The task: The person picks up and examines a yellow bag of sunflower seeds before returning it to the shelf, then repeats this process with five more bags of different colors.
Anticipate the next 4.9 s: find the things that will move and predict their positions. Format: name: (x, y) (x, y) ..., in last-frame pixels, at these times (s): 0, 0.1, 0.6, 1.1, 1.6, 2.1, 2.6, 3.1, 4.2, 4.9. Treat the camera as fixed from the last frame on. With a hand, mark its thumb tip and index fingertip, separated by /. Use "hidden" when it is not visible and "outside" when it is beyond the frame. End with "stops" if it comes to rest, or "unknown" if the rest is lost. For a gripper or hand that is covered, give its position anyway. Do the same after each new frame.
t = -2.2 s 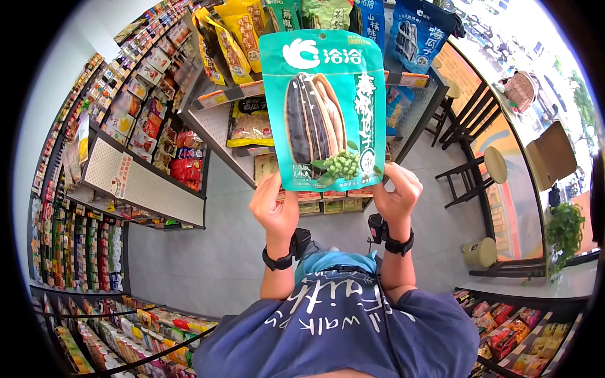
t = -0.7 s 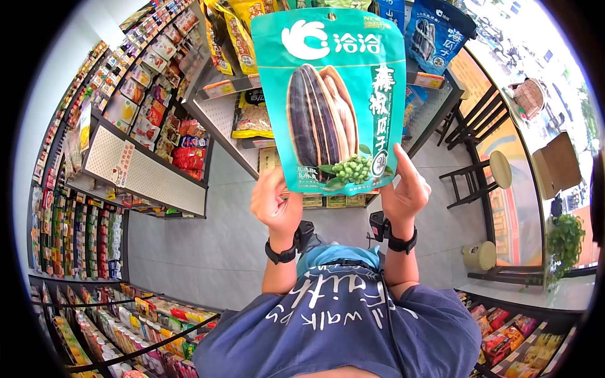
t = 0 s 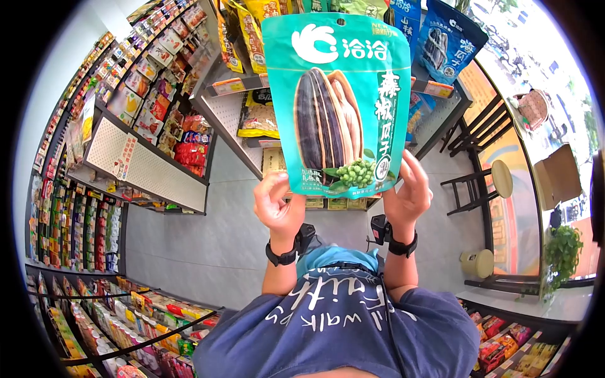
teal sunflower seed bag: (338, 106) (336, 108) (347, 106) (354, 107) (359, 112) (374, 102) (366, 90) (363, 100) outside (259, 3)
left hand: (303, 182)/(278, 175) (301, 182)/(276, 177) (308, 180)/(284, 172) (314, 183)/(293, 170) (318, 187)/(297, 176) (329, 173)/(312, 158) (325, 164)/(336, 129) (313, 179)/(339, 148) (268, 169)/(277, 163) (249, 187)/(257, 184)
right hand: (382, 174)/(407, 153) (379, 176)/(409, 157) (388, 176)/(409, 164) (394, 178)/(416, 171) (396, 181)/(417, 172) (405, 176)/(424, 165) (396, 166)/(412, 155) (411, 148)/(400, 127) (457, 28)/(445, 33) (312, 6)/(329, 9)

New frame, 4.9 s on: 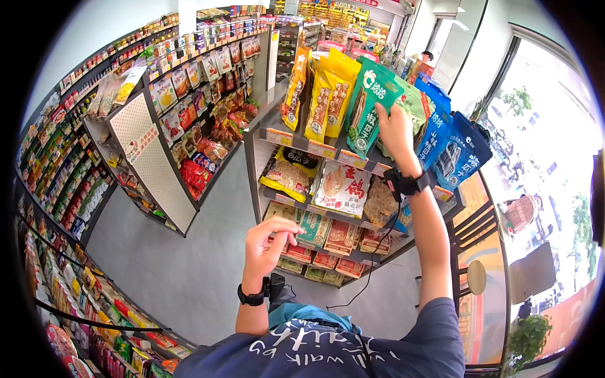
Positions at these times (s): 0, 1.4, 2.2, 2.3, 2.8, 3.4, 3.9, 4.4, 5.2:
teal sunflower seed bag: (371, 106) (385, 105) stops
light green sunflower seed bag: (412, 104) (403, 119) (407, 190) (390, 216) (375, 220) (354, 188) (368, 181) (379, 178) (379, 184)
left hand: (286, 231)/(295, 231) (306, 235)/(314, 236) (325, 228)/(326, 208) (336, 238)/(337, 224) (336, 233)/(341, 228) (334, 207)/(334, 195) (354, 234)/(326, 180) (359, 236)/(330, 183) (349, 235)/(330, 191)
right hand: (378, 105)/(386, 111) (414, 121)/(419, 128) (443, 204)/(435, 220) (425, 220)/(417, 230) (416, 231)/(400, 216) (378, 228)/(369, 214) (369, 244)/(376, 209) (371, 239)/(379, 213) (374, 243)/(378, 223)

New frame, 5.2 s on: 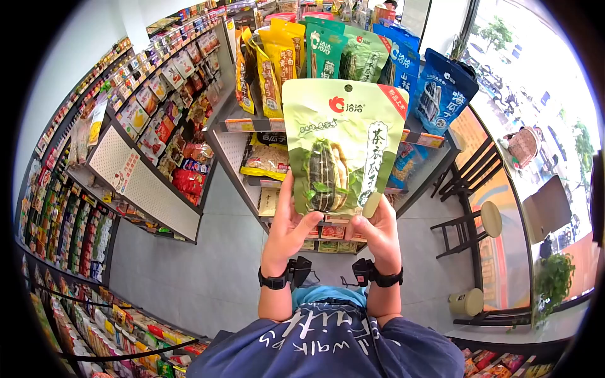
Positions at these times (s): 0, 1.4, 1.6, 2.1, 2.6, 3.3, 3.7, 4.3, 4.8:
light green sunflower seed bag: (342, 148) (346, 154) (351, 161) (347, 160) (333, 160) (338, 158) (353, 160) (316, 168) (291, 168)
left hand: (322, 213)/(293, 169) (347, 236)/(337, 198) (349, 238)/(338, 201) (346, 234)/(339, 204) (331, 225)/(324, 203) (342, 220)/(327, 196) (351, 219)/(336, 194) (333, 230)/(304, 191) (313, 220)/(273, 192)
right hand: (353, 217)/(355, 192) (373, 214)/(370, 188) (379, 213)/(373, 192) (378, 211)/(371, 193) (361, 210)/(353, 197) (356, 217)/(356, 199) (359, 225)/(369, 195) (344, 218)/(343, 195) (408, 236)/(416, 209)

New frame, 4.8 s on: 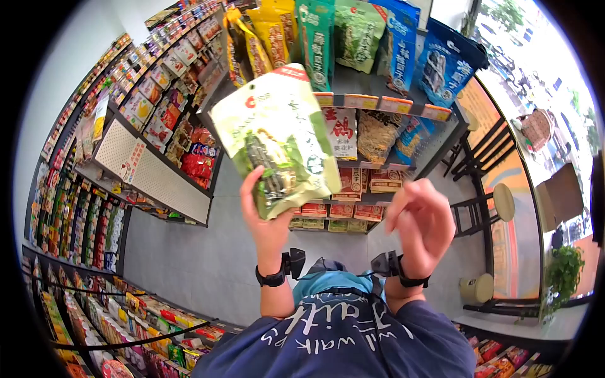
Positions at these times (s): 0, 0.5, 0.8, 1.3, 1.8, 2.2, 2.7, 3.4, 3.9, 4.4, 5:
light green sunflower seed bag: (276, 142) (262, 147) (271, 144) (251, 147) (266, 150) (274, 155) (314, 127) (337, 129) (333, 134) (313, 144) (313, 133)
left hand: (303, 197)/(258, 168) (284, 201)/(229, 173) (288, 194)/(236, 165) (273, 184)/(220, 159) (282, 189)/(227, 157) (285, 191)/(224, 163) (327, 199)/(288, 154) (344, 202)/(287, 137) (338, 208)/(286, 145) (313, 210)/(264, 156) (320, 203)/(254, 152)
right hand: (402, 214)/(408, 181) (367, 338)/(355, 338) (368, 313)/(345, 309) (429, 195)/(413, 149) (381, 111)/(360, 99) (394, 130)/(371, 115) (356, 187)/(354, 146) (364, 194)/(375, 157) (361, 199)/(372, 160) (367, 180)/(368, 171) outside

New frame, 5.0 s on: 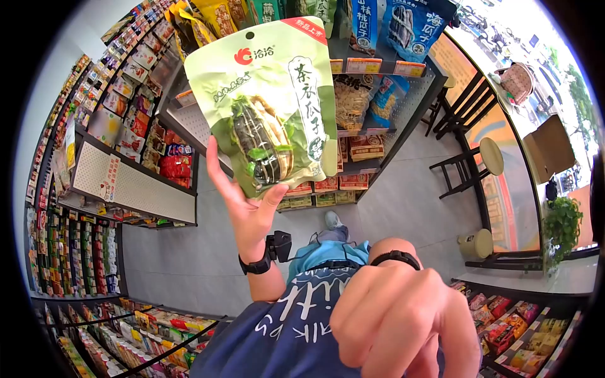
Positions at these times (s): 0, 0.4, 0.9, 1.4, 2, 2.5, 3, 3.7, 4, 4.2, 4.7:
light green sunflower seed bag: (268, 106) (294, 96) (326, 99) (309, 110) (274, 101) (290, 83) (271, 91) (249, 103) (243, 106) (243, 98) (220, 67)
left hand: (289, 183)/(209, 141) (313, 178)/(227, 127) (341, 181)/(250, 121) (328, 190)/(235, 132) (297, 182)/(208, 140) (309, 161)/(226, 115) unknown
right hand: outside outside (491, 285)/(476, 324) (483, 297)/(462, 308) (436, 150)/(418, 160) (386, 133)/(382, 138) (362, 118)/(360, 120) (340, 127)/(335, 143) (329, 132)/(330, 146) (321, 121)/(321, 129) (290, 108)/(290, 110)

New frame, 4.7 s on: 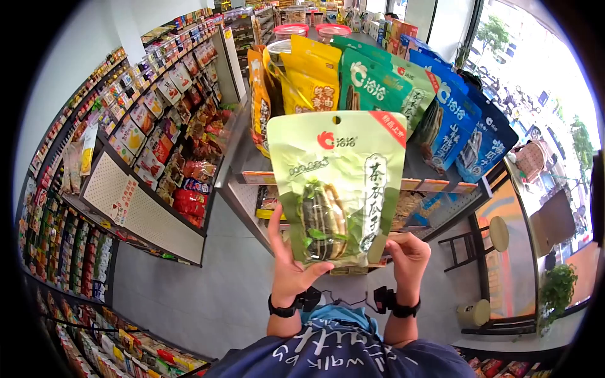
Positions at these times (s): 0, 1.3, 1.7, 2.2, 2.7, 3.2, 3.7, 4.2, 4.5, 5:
light green sunflower seed bag: (336, 187) (321, 194) (327, 193) (331, 190) (334, 191) (328, 187) (330, 190) (343, 193) (364, 202) (412, 230)
left hand: (335, 263)/(272, 205) (315, 268)/(258, 210) (319, 269)/(263, 207) (318, 263)/(265, 201) (321, 264)/(267, 202) (320, 260)/(264, 201) (321, 262)/(266, 202) (330, 265)/(279, 202) (344, 273)/(300, 205) (368, 281)/(360, 226)
right hand: (385, 240)/(385, 241) (381, 252)/(383, 256) (380, 259)/(376, 259) (373, 255)/(381, 255) (382, 251)/(386, 249) (397, 254)/(388, 263) (384, 257)/(383, 250) (397, 251)/(401, 249) (399, 255)/(395, 257) (433, 246)/(431, 236)

